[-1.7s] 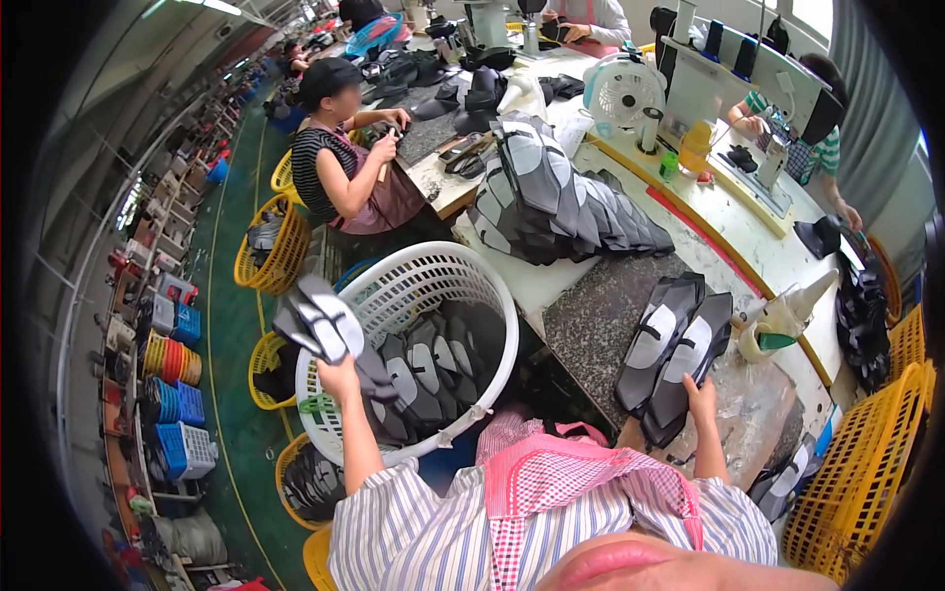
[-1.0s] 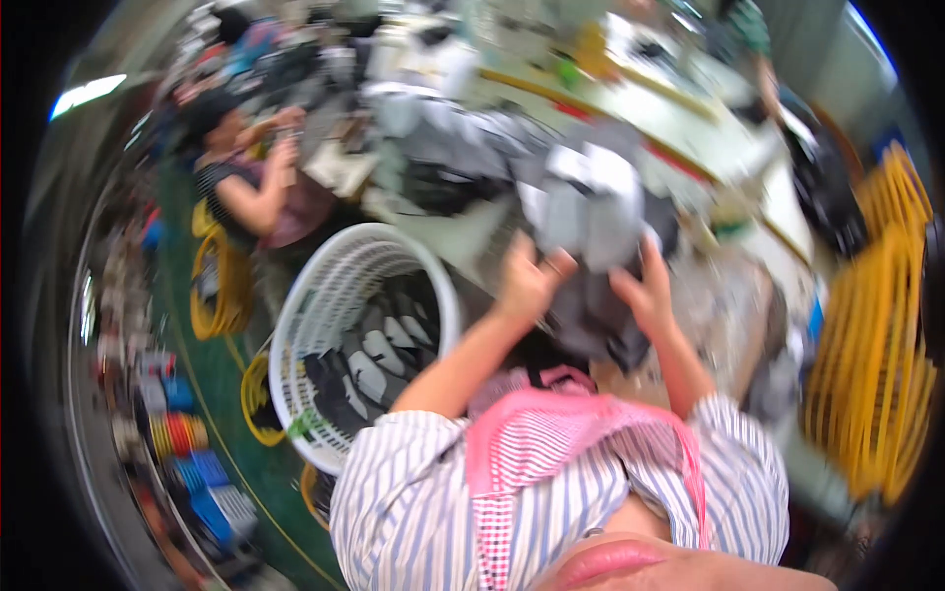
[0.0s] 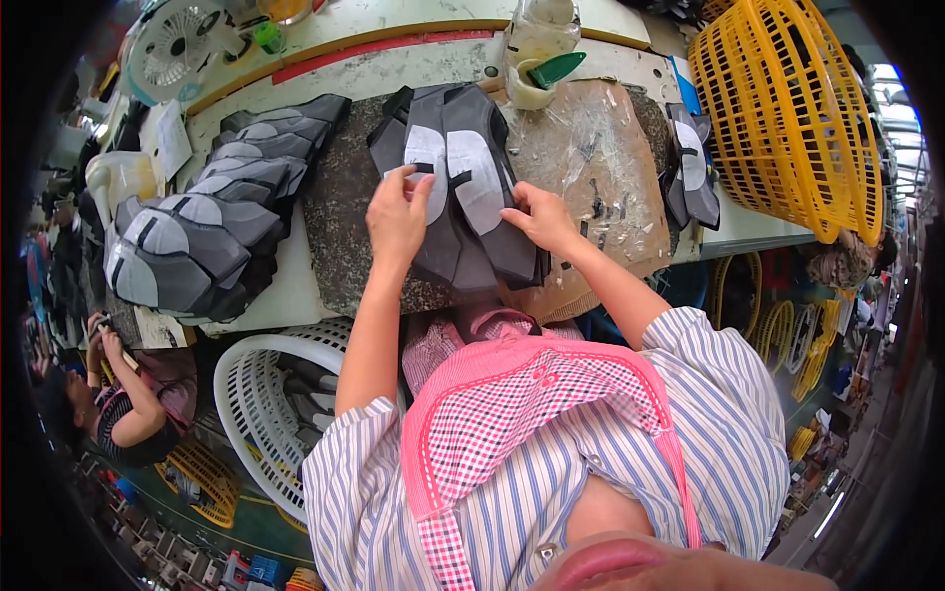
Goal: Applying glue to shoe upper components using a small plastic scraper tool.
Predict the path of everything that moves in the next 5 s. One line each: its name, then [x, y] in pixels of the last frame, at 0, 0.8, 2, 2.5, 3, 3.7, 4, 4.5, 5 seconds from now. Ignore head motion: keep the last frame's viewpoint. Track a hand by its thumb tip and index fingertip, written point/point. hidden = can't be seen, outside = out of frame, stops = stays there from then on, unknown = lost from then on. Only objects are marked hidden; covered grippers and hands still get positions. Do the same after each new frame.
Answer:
green plastic scraper: [555, 69] [550, 75] [497, 120] [498, 97] [584, 70] [502, 156] [508, 174] [525, 243] [508, 100]
grey shoe upper with white patch: [428, 174] [418, 155] [463, 174] stops
left hand: [434, 184]/[410, 174] [405, 173]/[385, 161] [448, 182]/[437, 179] [448, 186]/[439, 181] [444, 187]/[440, 178] [449, 185]/[444, 174] [449, 186]/[442, 174] [451, 179]/[441, 169] [466, 213]/[465, 194]
right hand: [507, 214]/[519, 200] [562, 70]/[566, 71] [505, 113]/[504, 111] [499, 94]/[507, 91] [596, 59]/[597, 65] [510, 162]/[510, 155] [524, 174]/[523, 168] [531, 238]/[529, 234] [486, 128]/[497, 121]

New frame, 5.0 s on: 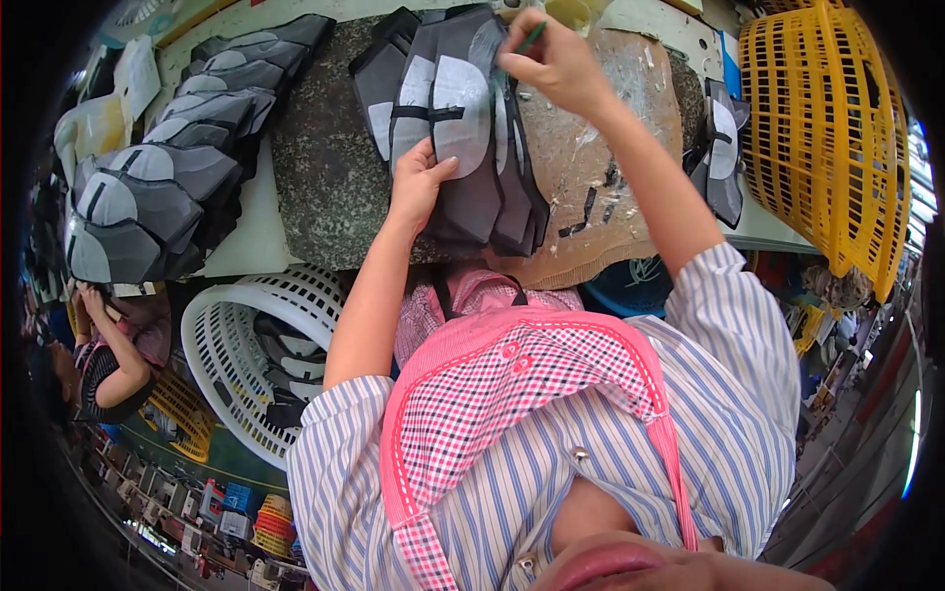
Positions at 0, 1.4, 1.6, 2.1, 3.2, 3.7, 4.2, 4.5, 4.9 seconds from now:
green plastic scraper: [530, 37] [576, 16] [616, 38] [553, 48] [578, 1] [522, 95] [515, 188] [531, 158] [543, 195]
grey shoe upper with white patch: [462, 121] outside [157, 57] [244, 66] stops
grey shoe upper with white patch: hidden [422, 112] [422, 112] [422, 112] [395, 85] [466, 134] stops
left hand: [459, 160]/[461, 136] [228, 33]/[212, 10] [156, 70]/[143, 67] [395, 136]/[370, 110] [386, 93]/[384, 77] [456, 136]/[455, 124] stops
right hand: [496, 66]/[511, 59] [588, 5]/[601, 21] [635, 27]/[631, 37] [587, 36]/[578, 40] outside/[592, 9] [541, 73]/[538, 81] [525, 188]/[522, 183] [543, 171]/[542, 167] [555, 201]/[552, 196]

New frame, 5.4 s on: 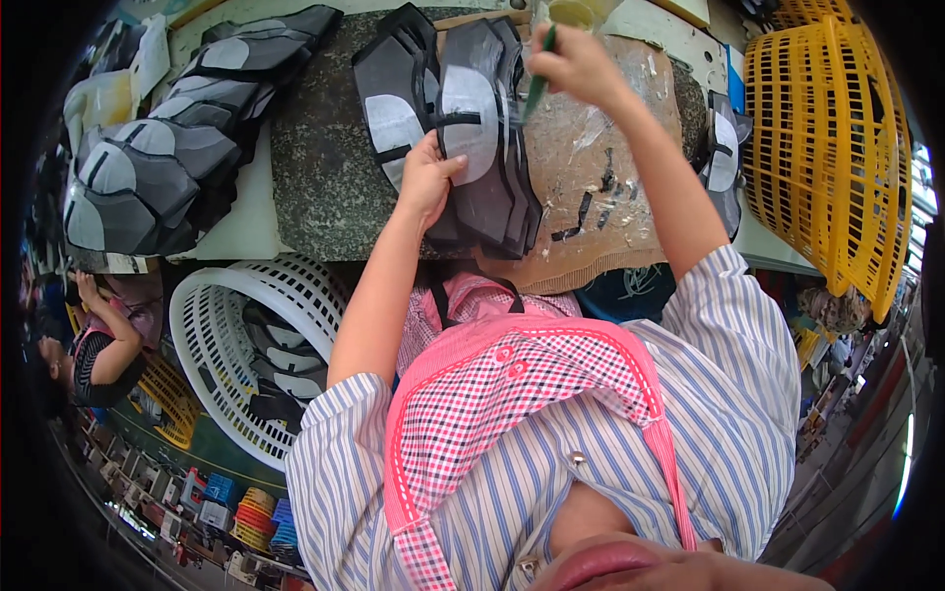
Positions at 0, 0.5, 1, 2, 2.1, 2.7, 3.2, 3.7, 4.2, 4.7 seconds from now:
green plastic scraper: [539, 77] [491, 96] [585, 16] [524, 80] [515, 98] [530, 63] [617, 13] [534, 72] [539, 49] [634, 45]
grey shoe upper with white patch: [471, 127] [474, 129] [430, 67] [233, 67] stops
grey shoe upper with white patch: [482, 124] [482, 124] [482, 124] [482, 124] [482, 124] [497, 126] [479, 95] [473, 134] [478, 134] [451, 73]
left hand: [471, 161]/[467, 129] [461, 147]/[463, 126] [400, 117]/[399, 88] [472, 176]/[455, 152] [471, 174]/[453, 151] [491, 174]/[468, 167] [465, 125]/[467, 105] [468, 189]/[465, 168] [472, 184]/[469, 162] [450, 144]/[438, 115]
right hand: [509, 63]/[520, 66] [500, 83]/[515, 83] [598, 7]/[601, 15] [542, 69]/[535, 64] [537, 81]/[530, 77] [545, 60]/[547, 57] [636, 9]/[633, 15] [555, 61]/[547, 68] [545, 46]/[549, 47] [652, 32]/[647, 43]

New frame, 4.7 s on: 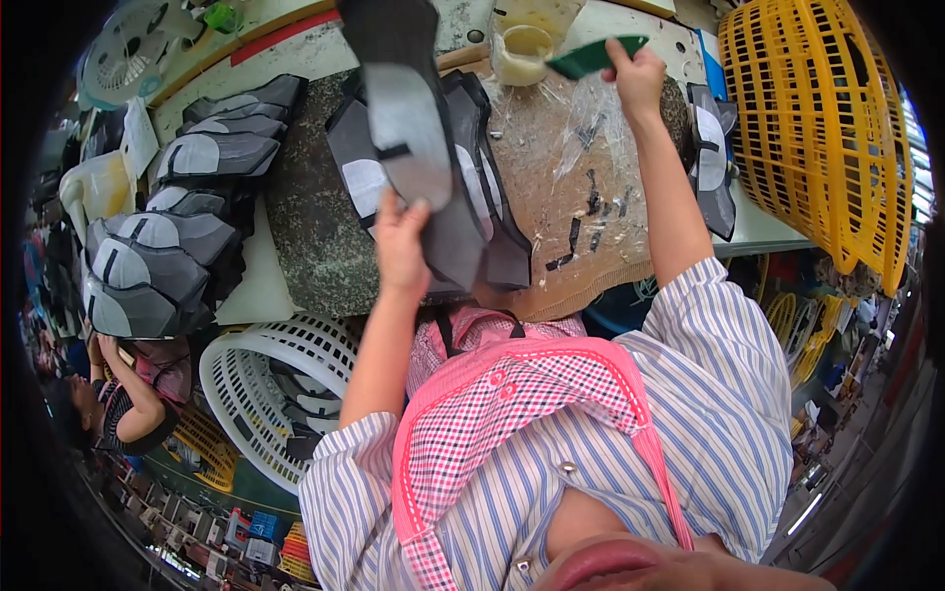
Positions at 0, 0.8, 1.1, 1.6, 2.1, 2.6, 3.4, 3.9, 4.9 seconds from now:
green plastic scraper: [594, 58] [487, 181] [501, 173] [451, 163] [482, 166] [564, 100] [535, 70] [554, 116] [549, 59]
grey shoe upper with white patch: [411, 136] [451, 184] [448, 179] [456, 179] [450, 177] [438, 181] [189, 183] stops
left hand: [426, 203]/[411, 173] [451, 224]/[455, 207] [449, 221]/[456, 208] [454, 218]/[461, 206] [451, 222]/[456, 211] [422, 218]/[416, 207] [337, 214]/[316, 195] [456, 223]/[425, 211] [446, 207]/[454, 197]
right hand: [609, 40]/[607, 52] [503, 179]/[496, 178] [514, 177]/[510, 170] [455, 166]/[460, 154] [478, 168]/[489, 153] [574, 93]/[571, 88] [552, 66]/[547, 63] [576, 104]/[567, 108] [557, 48]/[557, 52]

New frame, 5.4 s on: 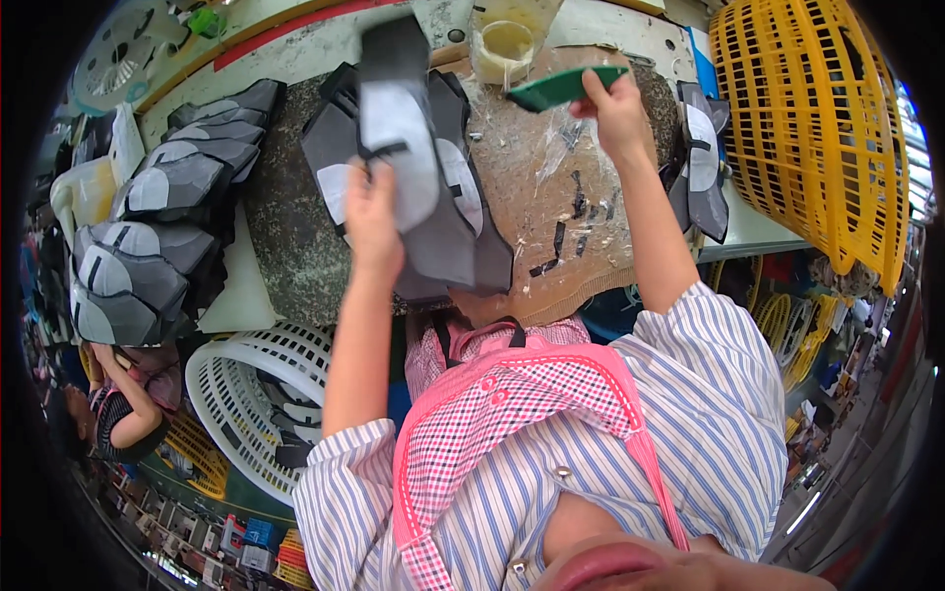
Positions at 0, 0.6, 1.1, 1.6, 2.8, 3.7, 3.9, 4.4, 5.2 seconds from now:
green plastic scraper: [564, 89] [466, 144] [512, 246] [531, 256] [531, 29] [478, 93] [485, 151] [499, 77] [488, 113]
grey shoe upper with white patch: [400, 155] [429, 187] [429, 192] [426, 191] [184, 177] [162, 188] stops
left hand: [386, 164]/[388, 155] [416, 196]/[419, 190] [417, 201]/[420, 195] [411, 200]/[415, 193] [187, 205]/[162, 188] [461, 240]/[428, 207] [469, 250]/[429, 220] [466, 236]/[457, 236] [429, 220]/[422, 211]
right hand: [588, 74]/[581, 78] [477, 162]/[469, 157] [526, 246]/[518, 244] [545, 253]/[536, 248] [552, 13]/[555, 27] [488, 98]/[485, 93] [490, 154]/[486, 153] [504, 75]/[508, 75] [493, 127]/[492, 126]

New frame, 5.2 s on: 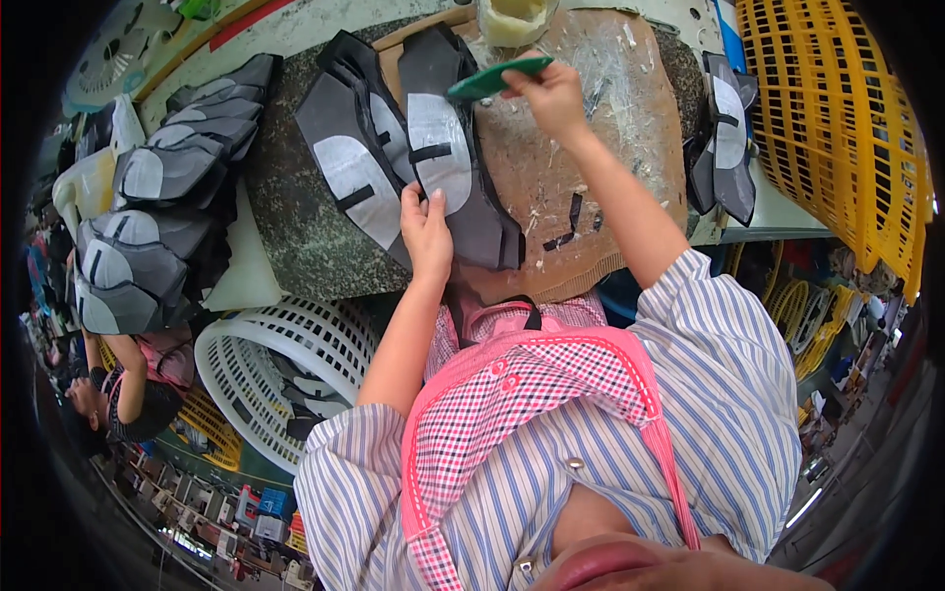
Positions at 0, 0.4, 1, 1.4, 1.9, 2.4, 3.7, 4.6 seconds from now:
green plastic scraper: [498, 80] [480, 149] [501, 164] [471, 110] [473, 118] [556, 6] [494, 113] [506, 205]
grey shoe upper with white patch: [440, 151] [439, 158] [442, 155] [448, 148] [445, 148] [118, 197] [155, 202] [155, 202]
left hand: [439, 191]/[432, 181] [438, 194]/[432, 184] [444, 191]/[432, 179] [450, 191]/[438, 180] [446, 188]/[438, 179] [134, 213]/[124, 220] [481, 218]/[446, 206] [453, 209]/[459, 195]
right hand: [504, 94]/[502, 93] [496, 157]/[495, 149] [515, 171]/[523, 166] [481, 105]/[477, 94] [467, 123]/[475, 109] outside [497, 103]/[496, 101] [516, 200]/[511, 198]

